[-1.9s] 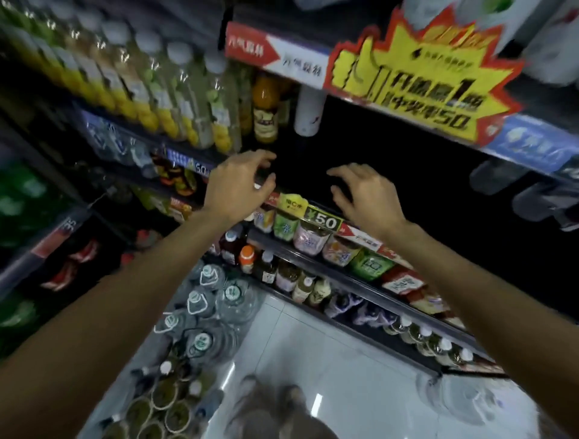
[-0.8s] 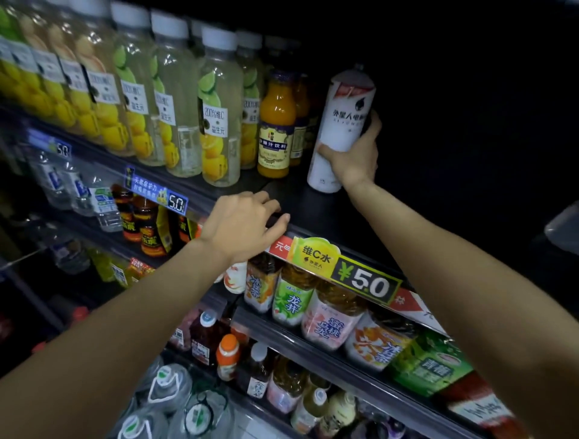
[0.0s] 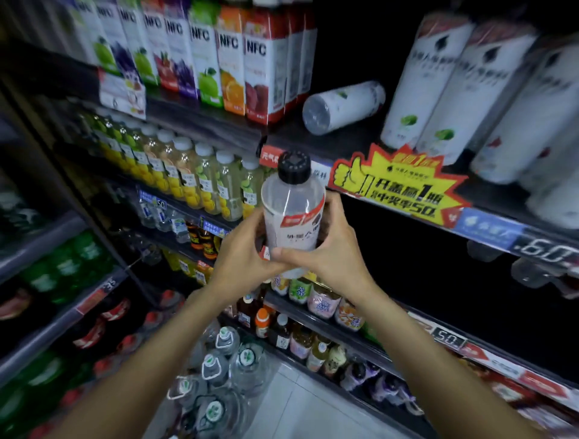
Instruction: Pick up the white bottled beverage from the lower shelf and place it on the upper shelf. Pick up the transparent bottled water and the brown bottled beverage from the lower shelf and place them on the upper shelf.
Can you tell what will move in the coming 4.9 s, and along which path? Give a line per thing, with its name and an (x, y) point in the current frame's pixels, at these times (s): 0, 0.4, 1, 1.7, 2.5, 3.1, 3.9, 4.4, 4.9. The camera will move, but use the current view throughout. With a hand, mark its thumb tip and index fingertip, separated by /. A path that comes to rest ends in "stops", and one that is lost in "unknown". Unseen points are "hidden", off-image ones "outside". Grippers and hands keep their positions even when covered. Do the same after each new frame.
white bottle with black cap: (293, 215) (392, 53) (372, 78) (369, 69) stops
clear water bottle with green and blue label: hidden outside (416, 78) outside outside outside outside hidden hidden
left hand: (302, 257)/(287, 216) (385, 97)/(368, 31) (389, 102)/(359, 79) (522, 273)/(516, 261) outside outside outside outside unknown
right hand: (273, 254)/(303, 199) (359, 91)/(424, 19) (378, 91)/(401, 70) (573, 301)/(556, 292) outside outside outside outside unknown

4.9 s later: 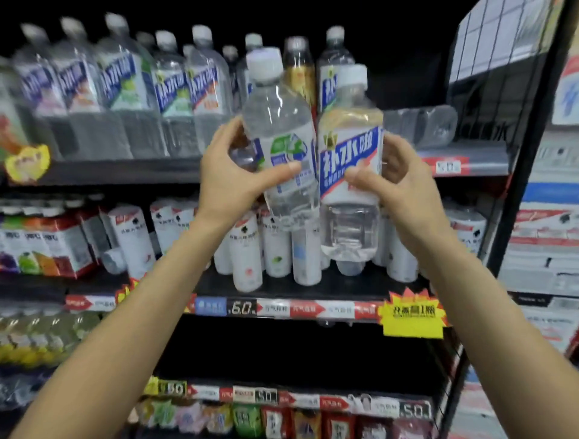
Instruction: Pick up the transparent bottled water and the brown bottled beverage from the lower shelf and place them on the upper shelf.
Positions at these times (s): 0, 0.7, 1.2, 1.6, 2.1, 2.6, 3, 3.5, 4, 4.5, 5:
clear water bottle with green and blue label: (280, 145) (260, 91) stops
clear water bottle with pink and blue label: (350, 165) (295, 65) (301, 83) (301, 91) stops
clear water bottle with orange and blue label: (328, 305) (328, 305) (328, 305) (328, 305) (328, 305) (328, 305) (328, 305) (326, 297) (326, 303) (333, 352) (400, 318)
brown bottle with gold and red label: (356, 314) (356, 314) (356, 314) (356, 314) (356, 314) (356, 314) (356, 314) (351, 307) (352, 309) (366, 362) (452, 339)
left hand: (298, 163)/(263, 121) (272, 84)/(238, 40) (272, 117)/(256, 63) (271, 116)/(255, 59) (269, 134)/(264, 115) (344, 365)/(347, 354) (333, 360)/(326, 342) (338, 311)/(305, 292) (337, 318)/(313, 292) (342, 380)/(322, 337) (411, 354)/(374, 288)
right hand: (343, 172)/(363, 137) (283, 68)/(316, 44) (294, 83)/(319, 61) (281, 91)/(314, 72) (310, 148)/(314, 126) (376, 378)/(373, 368) (367, 379)/(369, 360) (347, 311)/(365, 298) (344, 310)/(370, 295) (349, 371)/(370, 354) (438, 349)/(457, 316)

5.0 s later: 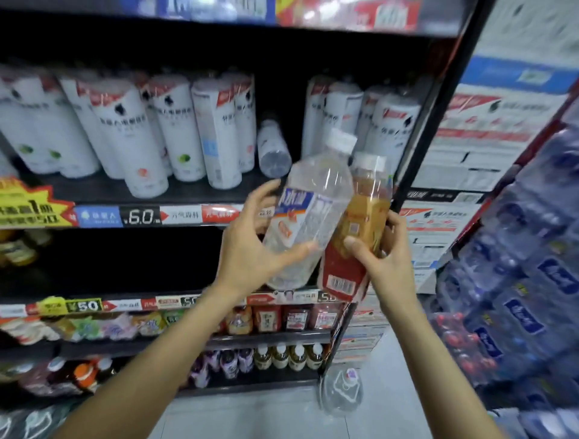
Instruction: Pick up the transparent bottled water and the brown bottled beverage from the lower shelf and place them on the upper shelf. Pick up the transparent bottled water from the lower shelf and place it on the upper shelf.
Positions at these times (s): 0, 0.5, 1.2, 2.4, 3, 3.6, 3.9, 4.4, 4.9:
clear water bottle with orange and blue label: (308, 213) outside outside outside outside outside outside stops
brown bottle with gold and red label: (356, 228) outside outside outside stops
left hand: (314, 248)/(282, 181) outside outside outside outside outside outside (172, 136)/(178, 123) (192, 277)/(193, 262)
right hand: (344, 241)/(370, 210) outside outside outside outside outside outside (244, 181)/(240, 171) (239, 286)/(235, 274)

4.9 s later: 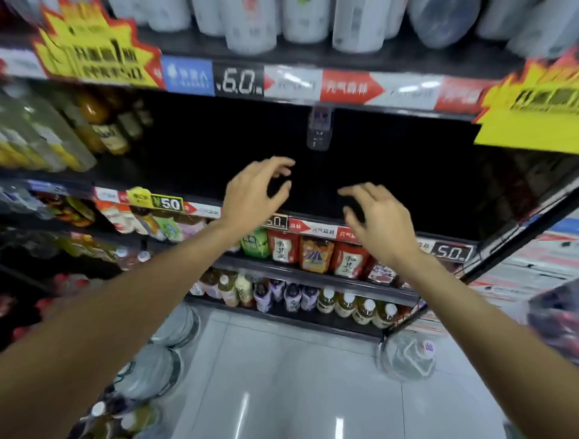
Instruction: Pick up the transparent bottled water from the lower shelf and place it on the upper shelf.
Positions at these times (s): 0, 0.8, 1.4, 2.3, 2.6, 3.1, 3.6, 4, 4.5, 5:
clear water bottle with orange and blue label: (319, 127) (321, 110) (289, 131) (262, 157) (225, 151) hidden hidden hidden hidden hidden
left hand: (288, 183)/(290, 163) (284, 177)/(280, 153) (301, 148)/(270, 101) (271, 172)/(254, 135) (240, 172)/(223, 127) unknown
right hand: (346, 206)/(342, 190) (308, 125)/(334, 88) (308, 112)/(304, 114) (265, 173)/(281, 141) (230, 179)/(257, 131) outside unknown

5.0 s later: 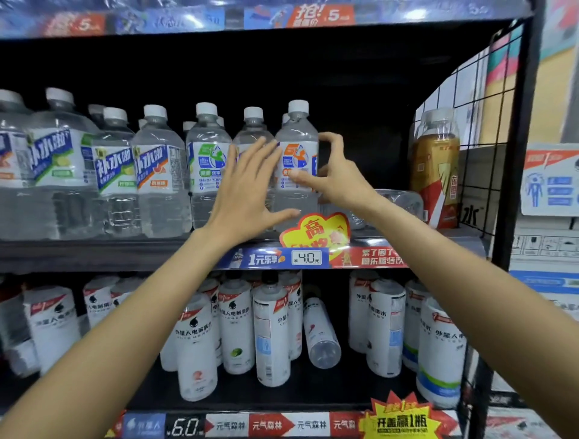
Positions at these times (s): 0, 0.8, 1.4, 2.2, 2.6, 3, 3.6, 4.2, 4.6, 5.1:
clear water bottle with pink and blue label: (401, 206) (401, 206) (374, 203) (380, 161) (395, 143) (383, 167) (381, 167) (383, 162) stops
clear water bottle with pink and blue label: (357, 203) (357, 203) (357, 203) (357, 203) (357, 203) (357, 203) (357, 203) (341, 201) (337, 199) (352, 170)
left hand: (302, 208)/(276, 144) (343, 214)/(341, 188) (361, 198)/(348, 192) (388, 152)/(349, 143) (419, 162)/(372, 111) (400, 170)/(372, 130) (382, 171)/(378, 132) (316, 195)/(314, 169) (312, 195)/(311, 173) (313, 195)/(316, 168)
right hand: (291, 173)/(317, 136) (384, 189)/(383, 165) (369, 201)/(387, 183) (395, 183)/(412, 160) (389, 197)/(418, 168) (395, 194)/(407, 176) (406, 186)/(407, 172) (318, 192)/(330, 186) (324, 201)/(349, 172) (353, 169)/(374, 154)

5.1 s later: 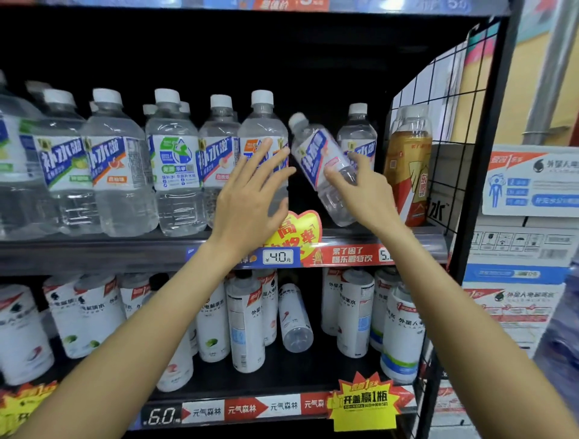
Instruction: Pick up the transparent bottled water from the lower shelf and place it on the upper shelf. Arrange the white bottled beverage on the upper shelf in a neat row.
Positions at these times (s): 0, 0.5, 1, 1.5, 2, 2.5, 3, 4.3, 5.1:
white bottle with black cap: (20, 333) (20, 333) (20, 333) (20, 333) (20, 333) (20, 333) (11, 329) (7, 329) outside
clear water bottle with pink and blue label: (324, 169) (312, 160) (308, 161) (304, 179) hidden hidden hidden hidden hidden
left hand: (285, 193)/(288, 165) (285, 194)/(261, 141) (284, 194)/(263, 145) (233, 261)/(233, 242) (49, 432)/(52, 413) outside outside outside outside
right hand: (326, 166)/(348, 149) (311, 185)/(330, 147) (308, 182)/(326, 165) (276, 262)/(270, 248) (122, 425)/(119, 408) (3, 378)/(7, 353) outside/(1, 346) outside/(31, 298) outside/(11, 320)

